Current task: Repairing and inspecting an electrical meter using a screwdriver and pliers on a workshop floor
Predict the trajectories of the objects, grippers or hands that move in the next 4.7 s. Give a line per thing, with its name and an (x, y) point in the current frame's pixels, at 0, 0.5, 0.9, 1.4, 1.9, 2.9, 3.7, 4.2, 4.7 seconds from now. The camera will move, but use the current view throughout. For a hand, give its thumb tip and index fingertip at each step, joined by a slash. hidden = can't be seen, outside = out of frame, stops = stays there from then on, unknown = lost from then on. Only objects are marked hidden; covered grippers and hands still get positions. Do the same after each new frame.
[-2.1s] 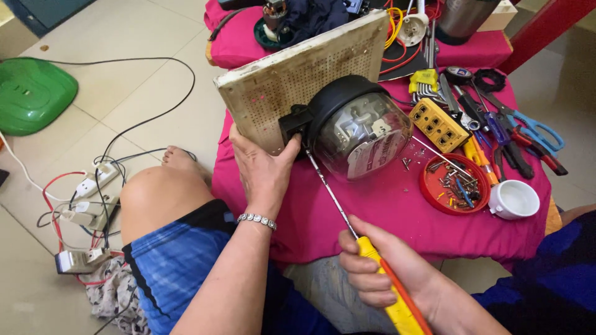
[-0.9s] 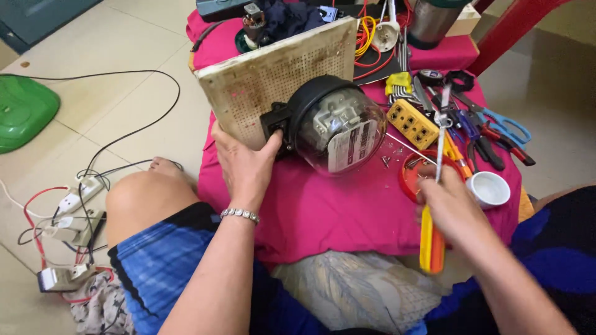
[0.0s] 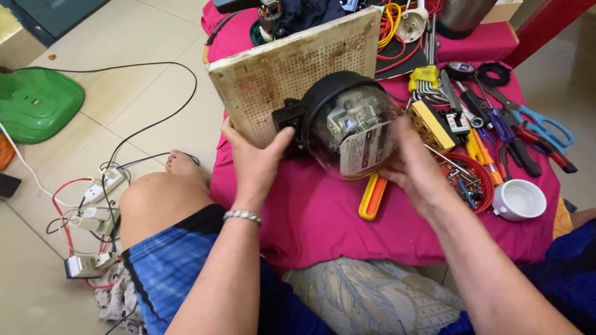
electric meter mounted on perforated board: (317, 104) (309, 105) (313, 141) (323, 147) (324, 147) (339, 148) stops
yellow and red screwdriver: (380, 179) (380, 179) (380, 179) (380, 179) (389, 168) (401, 132) stops
left hand: (293, 128)/(235, 110) (246, 127)/(238, 136) (292, 199)/(292, 197) (333, 210)/(329, 215) (305, 210)/(320, 212) (335, 223)/(347, 248) (293, 139)/(298, 124) (270, 156)/(263, 141) (280, 176)/(270, 163)
right hand: (402, 111)/(397, 128) (373, 85)/(394, 75) (343, 84)/(359, 80) (387, 76)/(387, 67) (381, 179)/(401, 159) (406, 111)/(384, 120) (409, 114)/(387, 123) (405, 128)/(395, 135) (400, 145)/(390, 150)

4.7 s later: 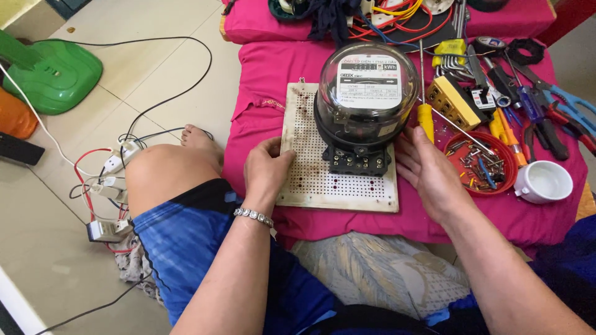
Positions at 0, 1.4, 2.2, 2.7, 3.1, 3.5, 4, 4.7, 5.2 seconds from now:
right hand: (421, 124)/(410, 130) (414, 131)/(409, 132) (415, 132)/(411, 131) (433, 124)/(415, 125) (433, 120)/(419, 113) (437, 117)/(427, 110) (422, 105)/(413, 107) (426, 108)/(416, 113) (415, 119)/(409, 131)

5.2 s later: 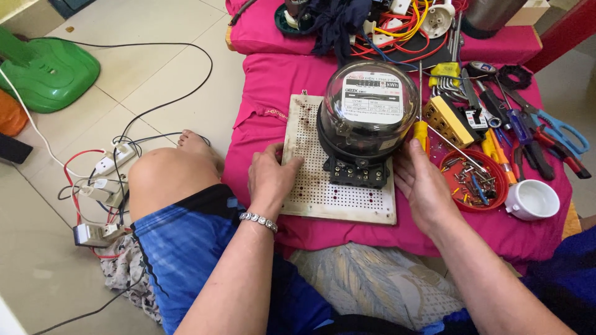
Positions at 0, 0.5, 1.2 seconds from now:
left hand: (299, 161)/(284, 149) (300, 172)/(275, 141) (308, 161)/(289, 132)
right hand: (417, 133)/(409, 145) (409, 144)/(404, 153) (396, 180)/(403, 171)

